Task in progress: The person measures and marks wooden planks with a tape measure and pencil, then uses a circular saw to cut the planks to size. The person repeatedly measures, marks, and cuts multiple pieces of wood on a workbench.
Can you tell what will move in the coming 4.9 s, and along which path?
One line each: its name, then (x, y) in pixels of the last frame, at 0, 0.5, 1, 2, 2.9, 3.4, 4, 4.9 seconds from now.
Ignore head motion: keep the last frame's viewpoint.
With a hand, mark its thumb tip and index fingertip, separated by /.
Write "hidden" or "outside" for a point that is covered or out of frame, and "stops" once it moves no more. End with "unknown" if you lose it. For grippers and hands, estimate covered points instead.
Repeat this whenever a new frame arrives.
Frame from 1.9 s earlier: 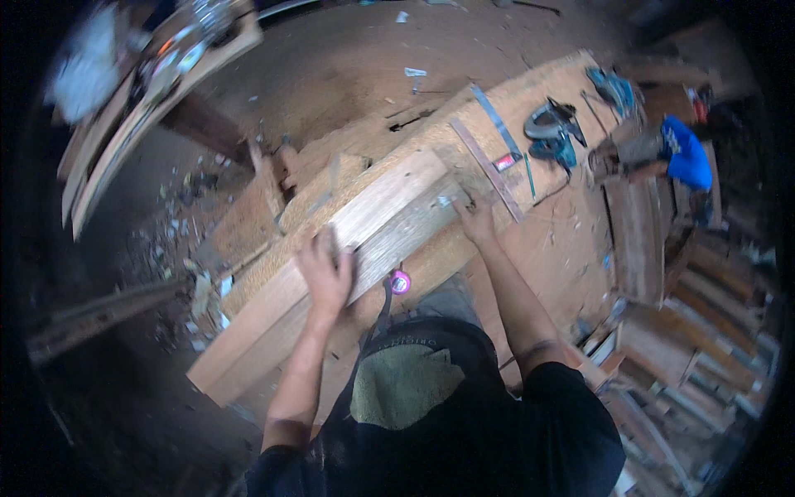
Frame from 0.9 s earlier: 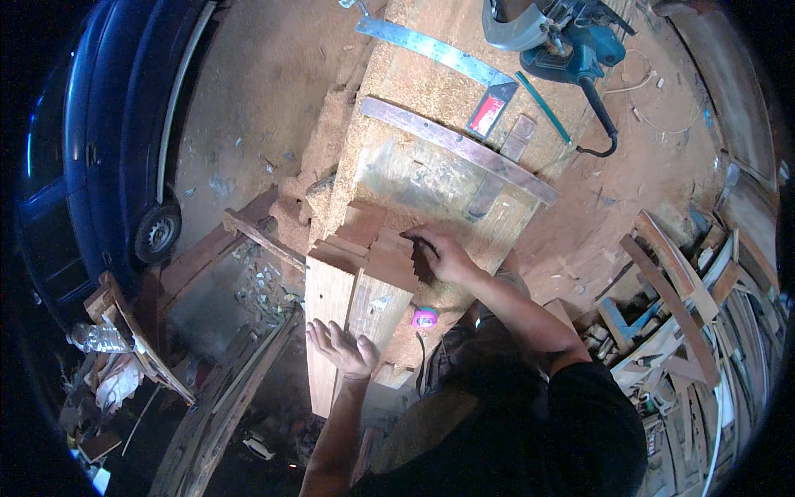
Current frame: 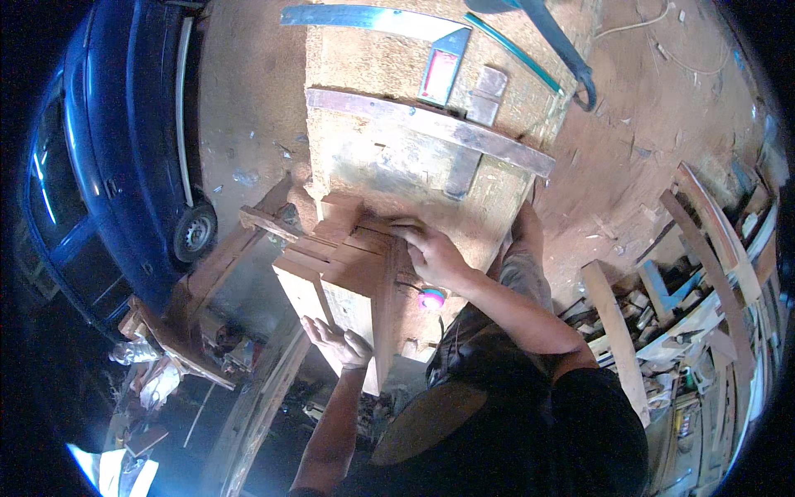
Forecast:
left hand: (346, 331)/(314, 317) (343, 330)/(309, 318) (342, 330)/(307, 319) (354, 325)/(319, 314) (365, 334)/(325, 320) (305, 300)/(306, 286) (328, 311)/(310, 289) (342, 320)/(318, 278)
right hand: (413, 252)/(394, 235) (403, 258)/(382, 244) (401, 262)/(379, 256) (400, 298)/(368, 289) (352, 284)/(323, 281) (339, 277)/(336, 261) (328, 296)/(342, 280) (347, 288)/(353, 275)

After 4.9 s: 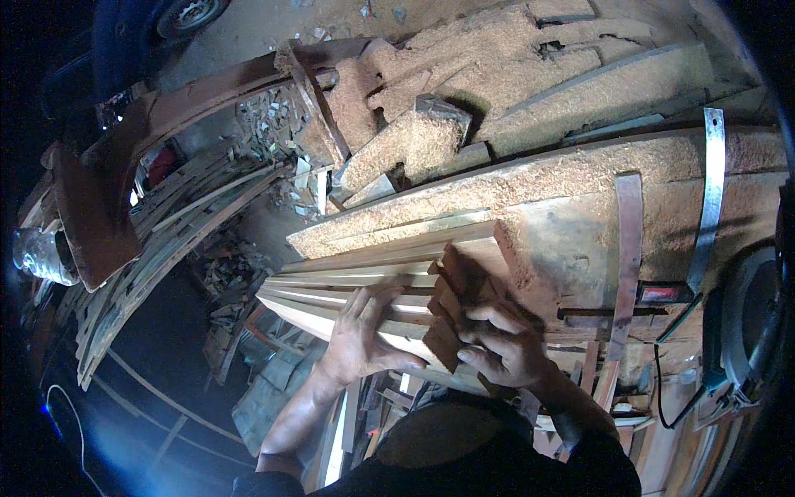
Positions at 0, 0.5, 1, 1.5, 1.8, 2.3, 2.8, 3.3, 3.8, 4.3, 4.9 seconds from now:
metal try square with red label: (711, 214) (711, 214) (711, 214) (711, 214) (711, 214) (711, 214) (711, 214) (697, 173) (648, 173) (652, 255) (393, 469)
cross-shaped wooden template: (627, 267) (627, 267) (627, 267) (627, 267) (627, 267) (627, 267) (627, 267) (627, 267) (627, 267) (605, 270) (414, 456)
left hand: (420, 369)/(400, 287) (420, 369)/(401, 289) (418, 369)/(397, 276) (420, 350)/(402, 272) (401, 340)/(359, 287) (391, 328)/(347, 279) (393, 361)/(367, 347) (362, 357)/(350, 344) (422, 393)/(420, 374) (531, 413)/(536, 375) (399, 452)/(430, 438)
right hand: (461, 356)/(468, 341) (460, 310)/(459, 292) (460, 299)/(455, 286) (496, 273)/(506, 246) (518, 279)/(523, 259) (541, 294)/(560, 269) (579, 336)/(604, 325) (641, 222)/(703, 212) (605, 235)/(670, 214) (604, 301)/(617, 287) (633, 308)/(645, 288)

